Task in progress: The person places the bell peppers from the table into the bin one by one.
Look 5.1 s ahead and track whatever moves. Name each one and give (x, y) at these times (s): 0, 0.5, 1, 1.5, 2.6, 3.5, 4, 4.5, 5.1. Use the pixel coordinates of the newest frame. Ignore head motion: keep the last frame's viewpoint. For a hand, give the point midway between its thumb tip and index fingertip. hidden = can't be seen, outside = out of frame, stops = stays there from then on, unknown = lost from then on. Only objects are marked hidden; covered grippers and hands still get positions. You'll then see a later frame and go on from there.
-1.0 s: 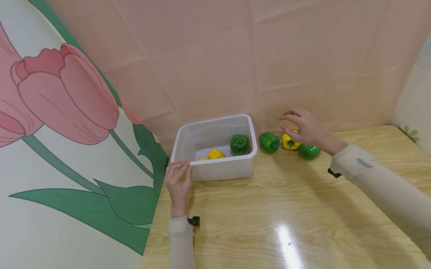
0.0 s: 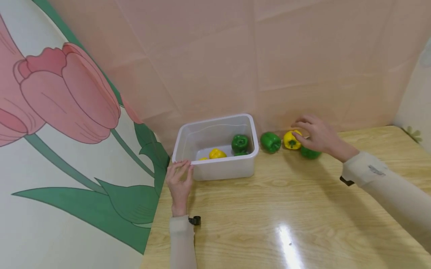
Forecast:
right hand: (301, 131) (305, 136) (309, 138) (313, 140) (311, 149) (310, 153) (310, 152) (311, 149) (309, 144)

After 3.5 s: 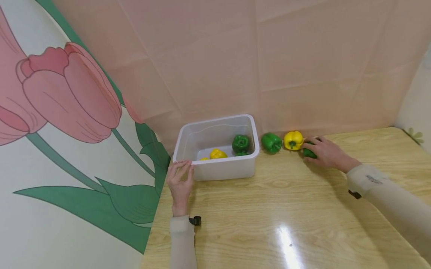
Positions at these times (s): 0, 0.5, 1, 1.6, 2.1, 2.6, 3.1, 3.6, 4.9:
green bell pepper: (310, 151) (310, 151) (311, 150) (312, 146) (311, 141) (312, 137) (307, 133) (301, 129) (289, 124)
right hand: (311, 154) (311, 153) (312, 150) (310, 145) (309, 141) (308, 137) (304, 132) (299, 128) (285, 123)

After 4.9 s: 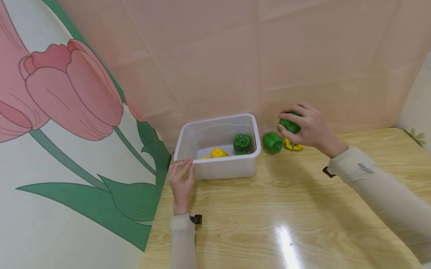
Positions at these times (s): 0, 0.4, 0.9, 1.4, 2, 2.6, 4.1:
green bell pepper: (291, 123) (287, 122) (281, 120) (275, 119) (269, 118) (263, 114) hidden
right hand: (287, 122) (284, 121) (278, 119) (272, 118) (266, 117) (260, 116) unknown

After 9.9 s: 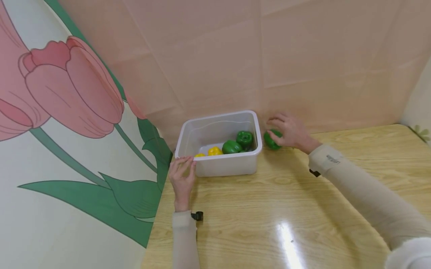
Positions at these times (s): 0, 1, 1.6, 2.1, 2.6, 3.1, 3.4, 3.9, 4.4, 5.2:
right hand: (276, 128) (276, 132) (275, 136) (274, 140) (274, 141) (273, 142) (273, 142) (272, 142) (273, 143) (277, 139)

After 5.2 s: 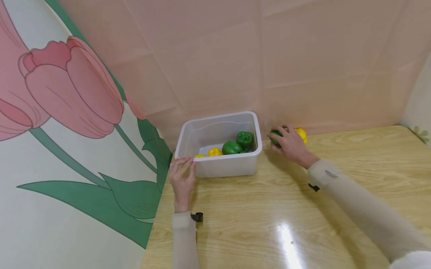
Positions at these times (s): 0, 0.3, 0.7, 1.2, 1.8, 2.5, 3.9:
green bell pepper: (277, 138) (278, 136) (280, 133) (280, 130) (280, 125) (277, 118) (265, 108)
right hand: (277, 140) (278, 138) (280, 135) (279, 131) (280, 127) (276, 120) (263, 110)

